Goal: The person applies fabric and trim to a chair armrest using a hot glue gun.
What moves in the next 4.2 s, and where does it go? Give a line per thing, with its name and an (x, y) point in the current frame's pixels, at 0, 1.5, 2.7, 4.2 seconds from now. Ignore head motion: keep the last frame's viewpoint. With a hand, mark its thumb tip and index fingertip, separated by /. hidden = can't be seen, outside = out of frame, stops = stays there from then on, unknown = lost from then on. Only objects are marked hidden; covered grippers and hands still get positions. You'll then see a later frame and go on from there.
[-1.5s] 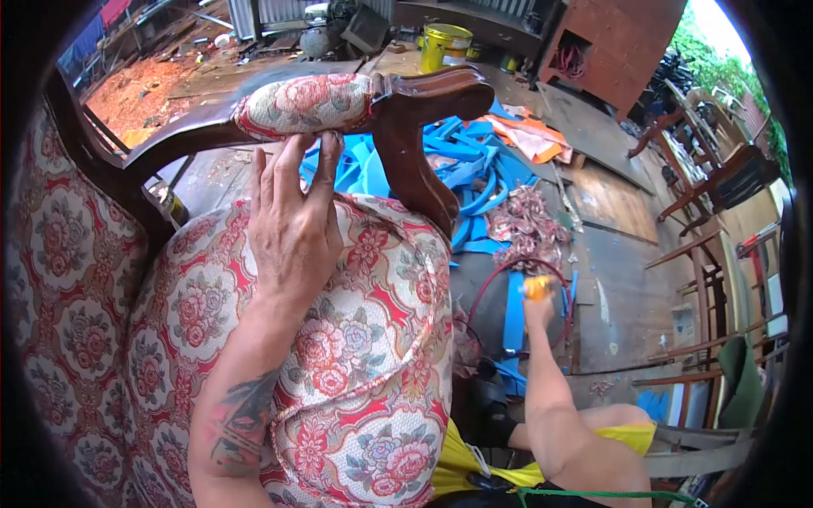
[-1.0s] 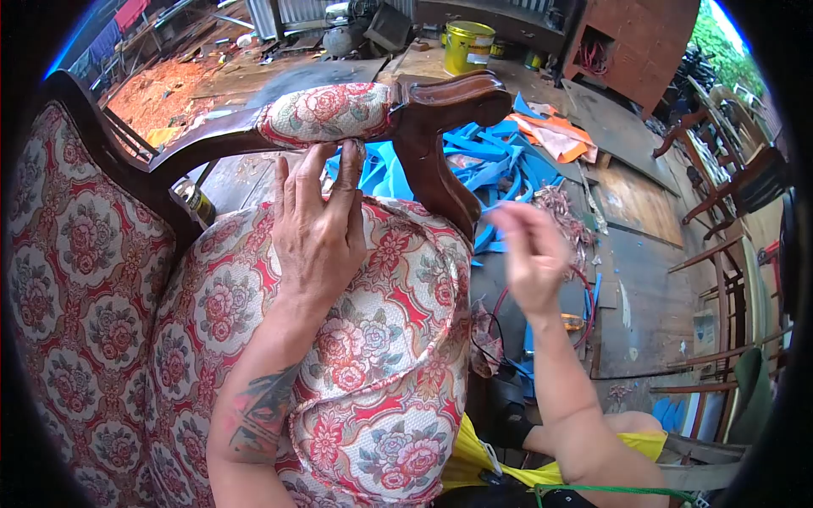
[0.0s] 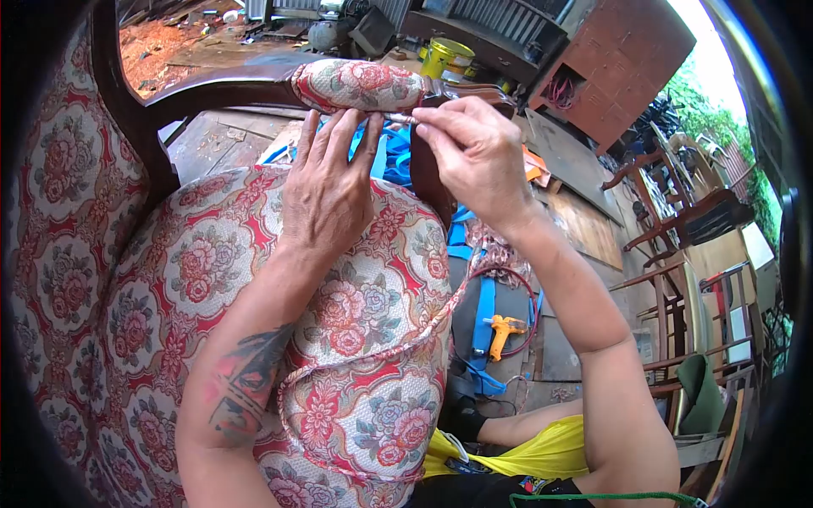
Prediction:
floral fabric trim cord: (445, 311) (442, 299) (444, 299) (442, 288)
right hand: (423, 128)/(420, 113) (430, 145)/(411, 128) (435, 134)/(407, 120) (438, 136)/(420, 118)

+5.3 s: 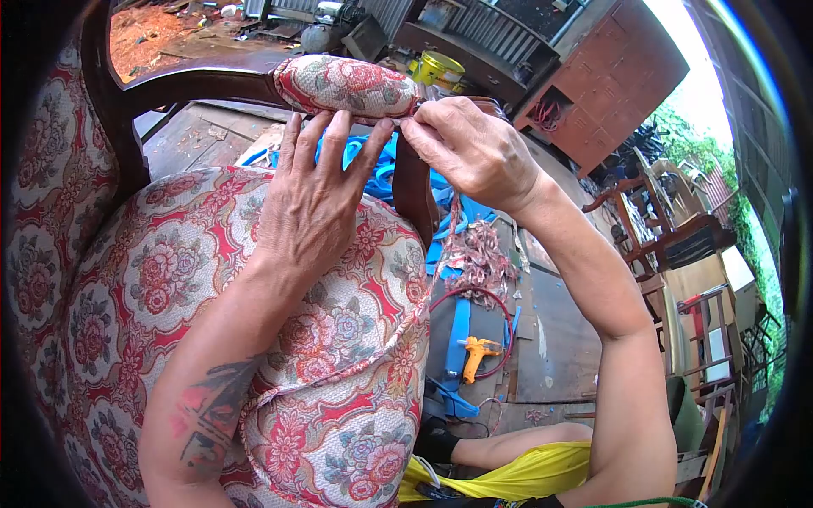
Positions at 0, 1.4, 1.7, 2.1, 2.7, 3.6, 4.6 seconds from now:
floral fabric trim cord: (423, 311) (416, 298) (415, 294) (416, 291) (412, 296) (434, 278) (382, 331)
left hand: (346, 184)/(388, 119) (347, 185)/(393, 117) (347, 184)/(387, 120) (349, 185)/(368, 121) (351, 178)/(373, 119) (356, 186)/(397, 122) (388, 202)/(375, 120)
right hand: (430, 144)/(405, 121) (429, 143)/(407, 119) (431, 145)/(405, 125) (427, 142)/(408, 120) (428, 138)/(415, 121) (431, 142)/(423, 121) (432, 136)/(414, 111)

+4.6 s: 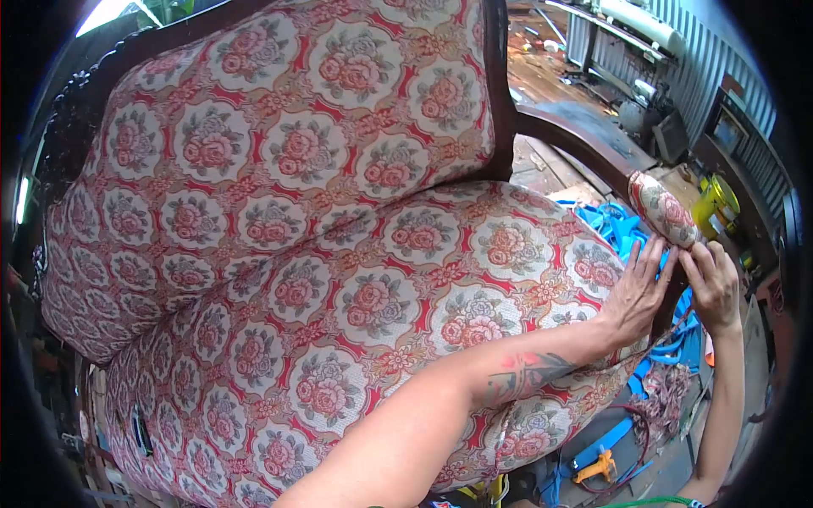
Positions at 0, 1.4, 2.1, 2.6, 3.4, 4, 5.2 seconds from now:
floral fabric trim cord: (597, 372) (621, 365) (620, 367) (622, 367) (620, 366) (612, 371) (629, 375)
left hand: (651, 299)/(669, 244) (645, 291)/(676, 247) (646, 290)/(680, 249) (647, 293)/(681, 249) (647, 293)/(678, 248) (652, 298)/(679, 245) (669, 288)/(682, 251)
right hand: (692, 271)/(690, 250) (694, 269)/(693, 255) (695, 279)/(699, 264) (694, 255)/(697, 243) (697, 246)/(702, 237) (688, 246)/(697, 228) (679, 304)/(695, 291)

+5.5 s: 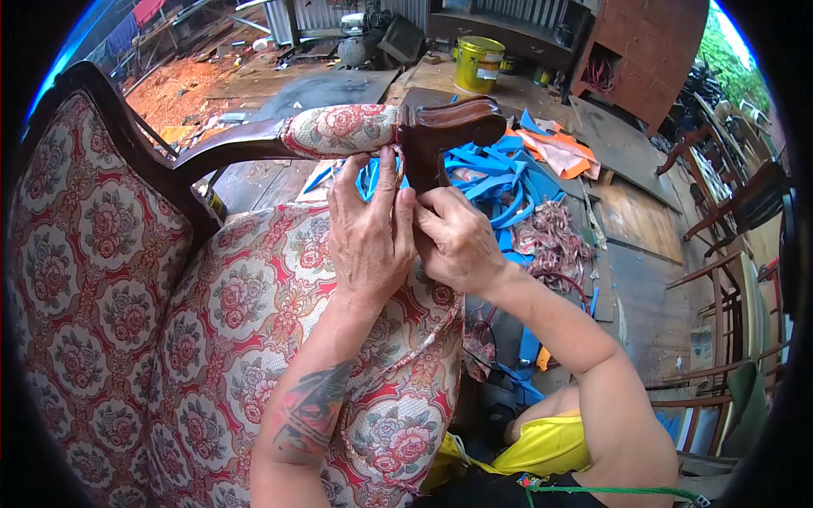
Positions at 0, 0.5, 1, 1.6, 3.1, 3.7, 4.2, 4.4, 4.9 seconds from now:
floral fabric trim cord: (442, 324) (432, 323) (431, 330) (430, 331) (436, 329) (423, 344) (439, 316) (437, 320) hidden
left hand: (403, 192)/(388, 149) (383, 202)/(387, 149) (385, 199)/(390, 145) (388, 205)/(387, 150) (395, 211)/(384, 151) stops
right hand: (417, 227)/(407, 204) (416, 149)/(410, 123) (398, 122)/(399, 112) (401, 137)/(398, 120) (391, 150)/(399, 149) (397, 134)/(417, 141) (402, 131)/(417, 136) (411, 138)/(424, 136) unknown

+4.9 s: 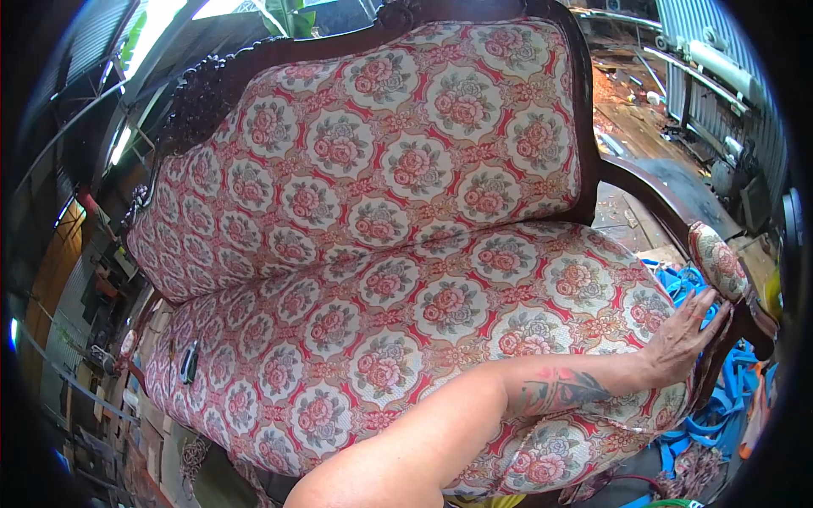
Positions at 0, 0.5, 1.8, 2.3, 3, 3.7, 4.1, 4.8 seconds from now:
yellow hot glue gun: outside outside outside (761, 364) (732, 350) stops
floral fabric trim cord: hidden hidden (660, 429) (645, 429) stops

